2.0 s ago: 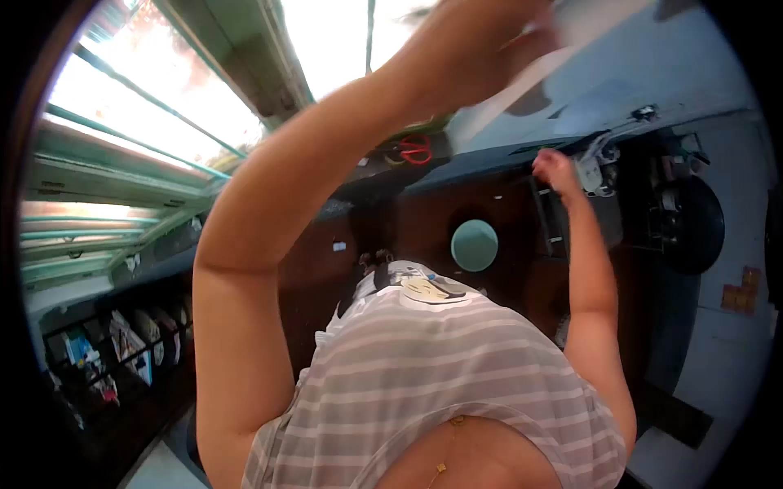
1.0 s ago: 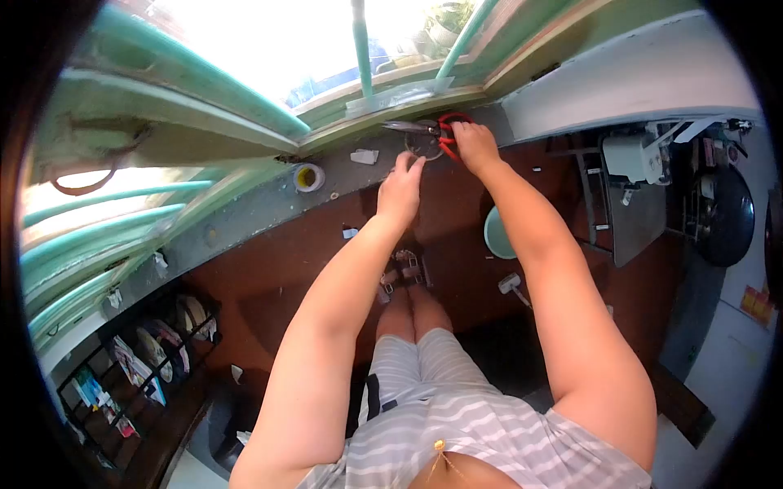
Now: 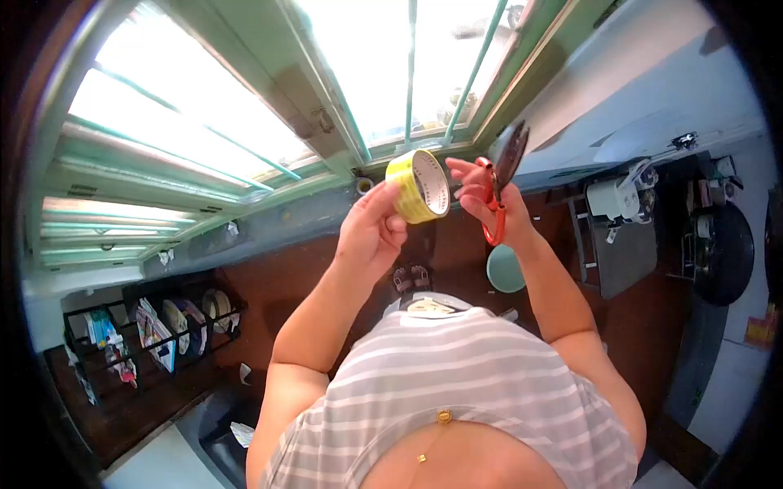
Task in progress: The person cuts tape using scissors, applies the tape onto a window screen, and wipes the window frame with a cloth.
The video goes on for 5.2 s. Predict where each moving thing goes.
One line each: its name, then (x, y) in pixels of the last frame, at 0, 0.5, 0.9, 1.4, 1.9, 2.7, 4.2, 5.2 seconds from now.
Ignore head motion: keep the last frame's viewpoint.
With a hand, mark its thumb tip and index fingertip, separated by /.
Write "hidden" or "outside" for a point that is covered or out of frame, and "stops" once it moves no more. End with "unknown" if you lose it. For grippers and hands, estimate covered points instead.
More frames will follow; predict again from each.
red-handled scissors: (499, 181) (525, 183) (550, 166) (533, 172) (499, 217) (540, 191) (496, 254) (518, 188)
wide yellow printed tape roll: (417, 186) (420, 184) (433, 188) (404, 197) (389, 212) (427, 220) (413, 222) (438, 292)
left hand: (388, 186)/(403, 185) (353, 177)/(396, 172) (430, 245)/(423, 204) (395, 240)/(391, 200) (341, 201)/(355, 189) (410, 244)/(411, 209) (352, 236)/(342, 183) (401, 305)/(436, 278)
right hand: (465, 202)/(465, 183) (464, 191)/(463, 163) (488, 183)/(485, 154) (467, 196)/(470, 175) (435, 242)/(436, 214) (473, 238)/(478, 196) (442, 274)/(441, 245) (493, 311)/(476, 253)

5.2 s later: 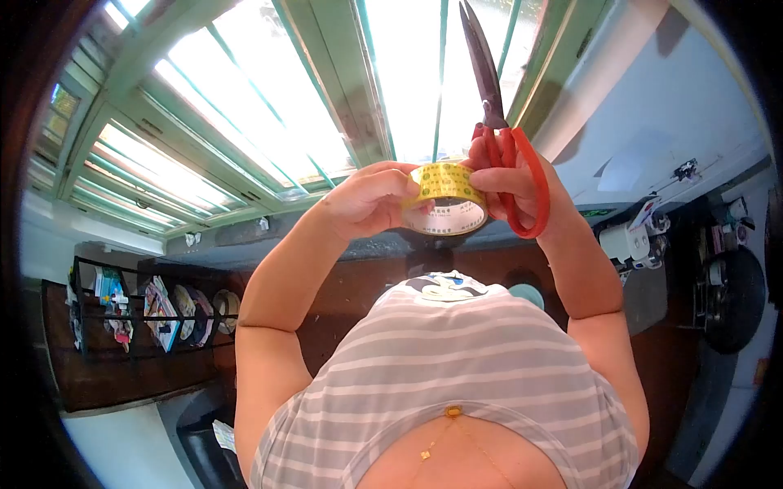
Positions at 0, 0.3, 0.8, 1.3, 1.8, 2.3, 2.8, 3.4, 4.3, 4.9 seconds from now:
red-handled scissors: (495, 126) (495, 128) (463, 144) (508, 126) (489, 140) (464, 158) (506, 127) (494, 137) (473, 141) (496, 140)
wide yellow printed tape roll: (444, 198) (445, 200) (442, 206) (434, 194) (423, 203) (435, 206) (447, 200) (436, 206) (444, 212) (428, 200)
left hand: (417, 183)/(443, 183) (422, 189)/(448, 191) (428, 215)/(424, 213) (377, 199)/(415, 183) (377, 199)/(404, 199) (419, 213)/(421, 215) (395, 217)/(424, 188) (400, 198)/(422, 201) (407, 214)/(435, 205) (380, 195)/(409, 186)
right hand: (478, 180)/(469, 159) (478, 190)/(469, 167) (446, 202)/(453, 180) (486, 189)/(482, 167) (463, 202)/(455, 182) (451, 206)/(447, 187) (497, 189)/(483, 167) (477, 199)/(471, 184) (461, 199)/(466, 181) (471, 199)/(478, 183)

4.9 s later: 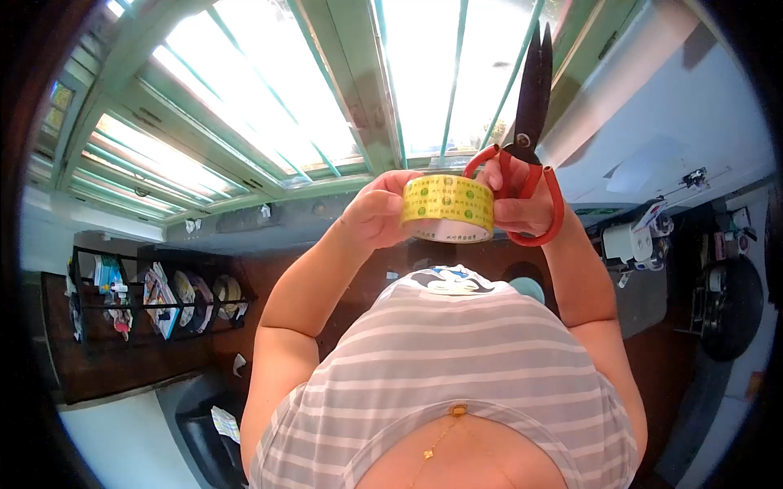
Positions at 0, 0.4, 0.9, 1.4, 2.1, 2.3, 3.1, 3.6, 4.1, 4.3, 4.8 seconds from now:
red-handled scissors: (522, 147) (522, 151) (536, 146) (541, 152) (545, 155) (551, 159) (561, 169) (566, 174) (564, 177) stops
wide yellow printed tape roll: (448, 208) (451, 214) (467, 210) (480, 219) (490, 216) (488, 220) (497, 224) (500, 227) (499, 229) (502, 231) (499, 236)
left hand: (397, 201)/(429, 193) (407, 215)/(420, 209) (434, 209)/(445, 209) (449, 217)/(469, 220) (474, 212)/(483, 209) (466, 215)/(470, 217) (468, 224)/(474, 224) (472, 233)/(483, 224) (471, 238)/(482, 227) (481, 246)/(483, 233) (478, 254)/(486, 235)
right hand: (493, 209)/(500, 191) (492, 218)/(497, 191) (513, 201)/(517, 179) (522, 205)/(524, 185) (525, 201)/(527, 184) (526, 206)/(528, 189) (536, 219)/(540, 200) (542, 222)/(544, 203) (538, 223)/(540, 204) (539, 225)/(543, 210) (538, 230)/(541, 214)

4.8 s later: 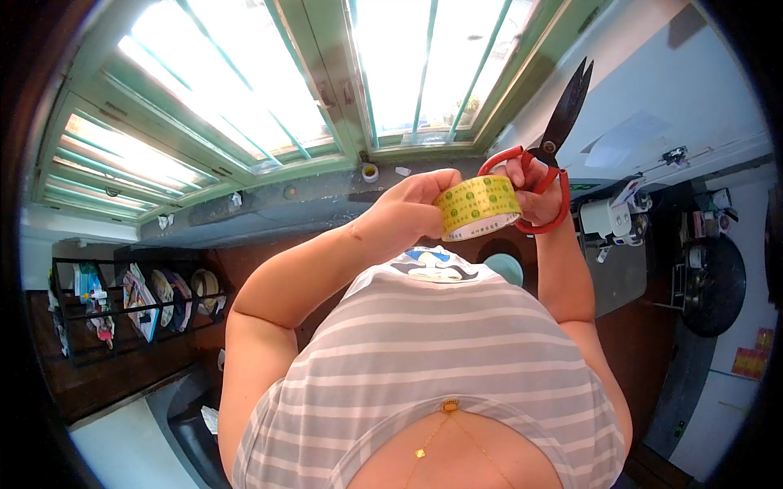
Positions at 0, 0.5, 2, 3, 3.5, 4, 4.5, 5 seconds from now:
red-handled scissors: (546, 152) (548, 154) (534, 150) (543, 157) (535, 161) (514, 155) (495, 167) (462, 171)
wide yellow printed tape roll: (478, 208) (479, 211) (476, 199) (483, 205) (478, 216) (467, 217) (463, 171) (446, 186)
left hand: (456, 227)/(464, 206) (456, 237)/(464, 211) (432, 195)/(460, 182) (439, 184)/(455, 167) (454, 218)/(466, 204) (455, 188)/(453, 191) (412, 120)/(418, 113) (440, 162)/(459, 153)
right hand: (520, 201)/(522, 185) (520, 204)/(523, 187) (508, 190)/(514, 177) (525, 204)/(518, 183) (516, 208)/(514, 191) (518, 199)/(482, 188) (476, 192)/(455, 176) (445, 186)/(451, 192)

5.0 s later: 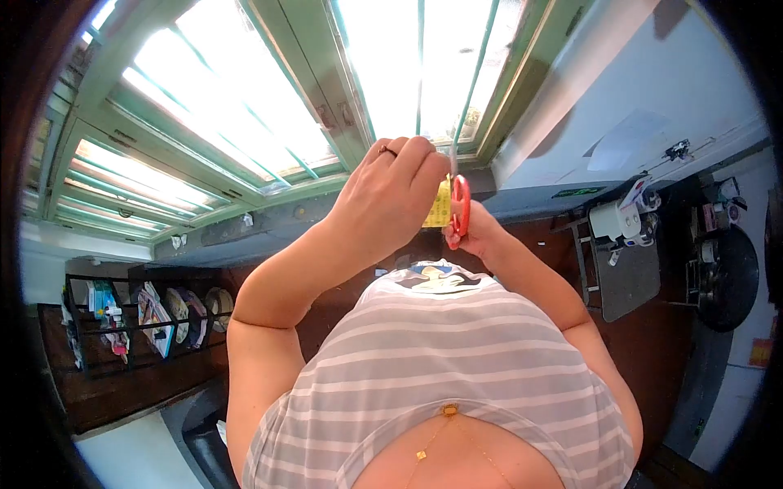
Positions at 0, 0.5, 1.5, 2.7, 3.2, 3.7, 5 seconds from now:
red-handled scissors: (458, 186) (462, 167) (450, 240) (472, 229) (476, 216) (484, 202) (459, 180)
wide yellow printed tape roll: (438, 203) (430, 198) (424, 258) (443, 180) (454, 170) (451, 170) (444, 171)
left hand: (425, 183)/(441, 173) (416, 176)/(428, 166) (417, 169)/(416, 164) (438, 175)/(439, 173) (452, 159)/(451, 159) stops
right hand: (441, 202)/(447, 207) (435, 193)/(447, 175) (439, 266)/(427, 256) (464, 225)/(473, 227) (469, 221)/(480, 215) (486, 208)/(490, 203) (467, 187)/(470, 178)

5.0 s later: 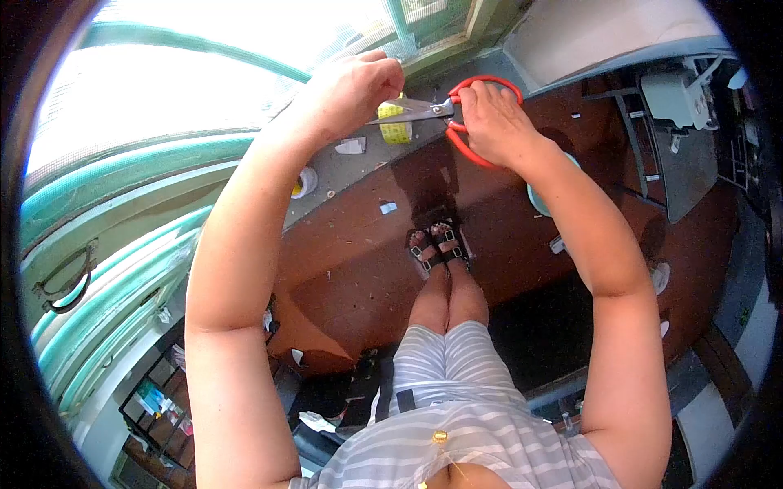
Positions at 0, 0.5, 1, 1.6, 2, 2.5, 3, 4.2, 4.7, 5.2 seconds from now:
red-handled scissors: (445, 110) (450, 103) (436, 106) (434, 107) (434, 105) (447, 120) (480, 112) (431, 188) (427, 191) (422, 192)
wide yellow printed tape roll: (395, 120) (402, 118) (394, 119) (402, 119) (400, 116) (385, 124) (387, 122) (402, 131) (383, 135) (398, 128)
left hand: (389, 86)/(388, 83) (392, 95)/(390, 92) (387, 94)/(385, 89) (381, 84)/(381, 84) (368, 85)/(371, 80) (373, 90)/(371, 85) (360, 90)/(359, 92) (363, 102)/(366, 102) (360, 95)/(361, 95) (372, 106)/(372, 108)
right hand: (468, 119)/(468, 97) (473, 108)/(472, 89) (457, 109)/(458, 92) (454, 112)/(456, 93) (444, 127)/(457, 92) (447, 169)/(465, 106) (492, 125)/(498, 104) (464, 165)/(408, 231) (460, 170)/(407, 235) (458, 169)/(400, 236)

